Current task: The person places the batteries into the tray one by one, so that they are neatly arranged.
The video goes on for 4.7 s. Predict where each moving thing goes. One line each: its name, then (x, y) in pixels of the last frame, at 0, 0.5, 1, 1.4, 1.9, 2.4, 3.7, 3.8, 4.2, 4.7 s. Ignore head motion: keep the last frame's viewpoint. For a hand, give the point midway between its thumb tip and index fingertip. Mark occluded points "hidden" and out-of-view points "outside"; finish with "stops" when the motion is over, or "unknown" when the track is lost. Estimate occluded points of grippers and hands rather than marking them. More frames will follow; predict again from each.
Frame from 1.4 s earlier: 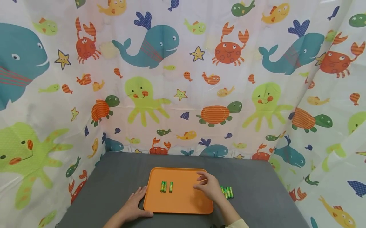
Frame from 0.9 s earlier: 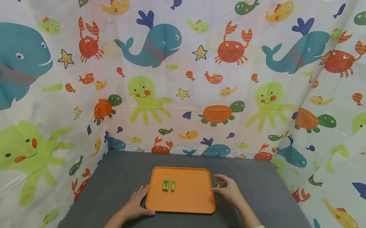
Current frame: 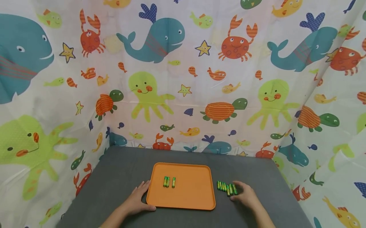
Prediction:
green and yellow battery: (235, 189) (235, 188) (237, 190) (240, 189) (234, 183) (223, 175) (196, 168) (193, 170) (184, 174) (179, 181)
right hand: (232, 188) (234, 189) (236, 189) (239, 188) (233, 182) (222, 174) (196, 168) (194, 169) (185, 174) (180, 180)

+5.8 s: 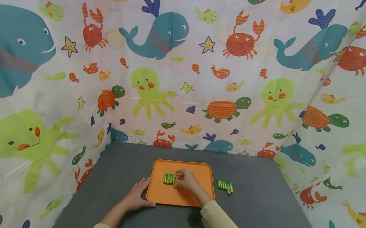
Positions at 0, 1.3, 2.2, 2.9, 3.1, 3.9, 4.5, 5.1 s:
green and yellow battery: (232, 188) (232, 188) (232, 188) (232, 188) (232, 189) (234, 190) (231, 184) (222, 178)
right hand: (176, 178) (203, 174) (228, 180) (232, 189) (233, 190) (233, 189) (230, 183) (221, 177)

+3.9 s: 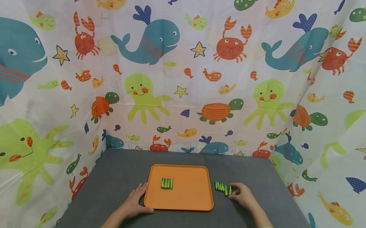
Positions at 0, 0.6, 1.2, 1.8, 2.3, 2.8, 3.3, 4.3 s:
green and yellow battery: (230, 190) (227, 185) (218, 179) (208, 175) (197, 174) (186, 175) (179, 179) (173, 184)
right hand: (230, 190) (227, 184) (218, 178) (208, 175) (197, 174) (187, 174) (180, 178) (174, 182)

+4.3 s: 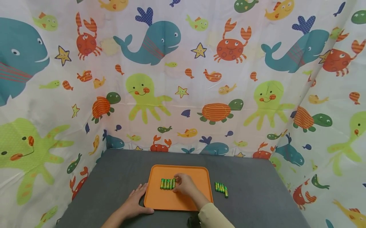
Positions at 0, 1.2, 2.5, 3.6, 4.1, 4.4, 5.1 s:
green and yellow battery: (226, 192) (226, 192) (226, 191) (228, 190) (225, 185) (220, 183) (206, 179)
right hand: (175, 182) (192, 175) (226, 187) (228, 190) (225, 185) (220, 183) (207, 179)

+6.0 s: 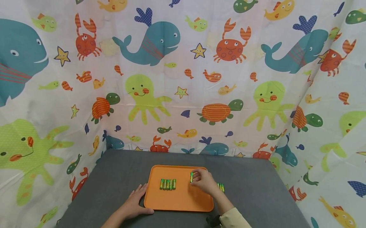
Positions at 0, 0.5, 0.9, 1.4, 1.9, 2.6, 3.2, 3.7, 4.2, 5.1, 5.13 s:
green and yellow battery: (192, 177) (185, 179) (180, 181) (177, 183) (177, 183) (182, 184) stops
right hand: (192, 177) (186, 178) (181, 180) (178, 182) (178, 183) (185, 178) (195, 175) (209, 175) (220, 182) (224, 189) (224, 189)

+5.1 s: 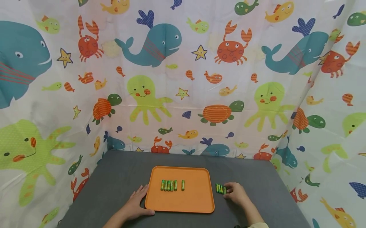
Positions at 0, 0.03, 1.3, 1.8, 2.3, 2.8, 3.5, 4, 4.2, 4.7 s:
green and yellow battery: (225, 190) (225, 190) (204, 177) (193, 180) (186, 183) stops
right hand: (225, 190) (225, 191) (204, 177) (193, 179) (187, 182) (186, 182) (197, 177) (210, 177) (215, 179) (221, 188)

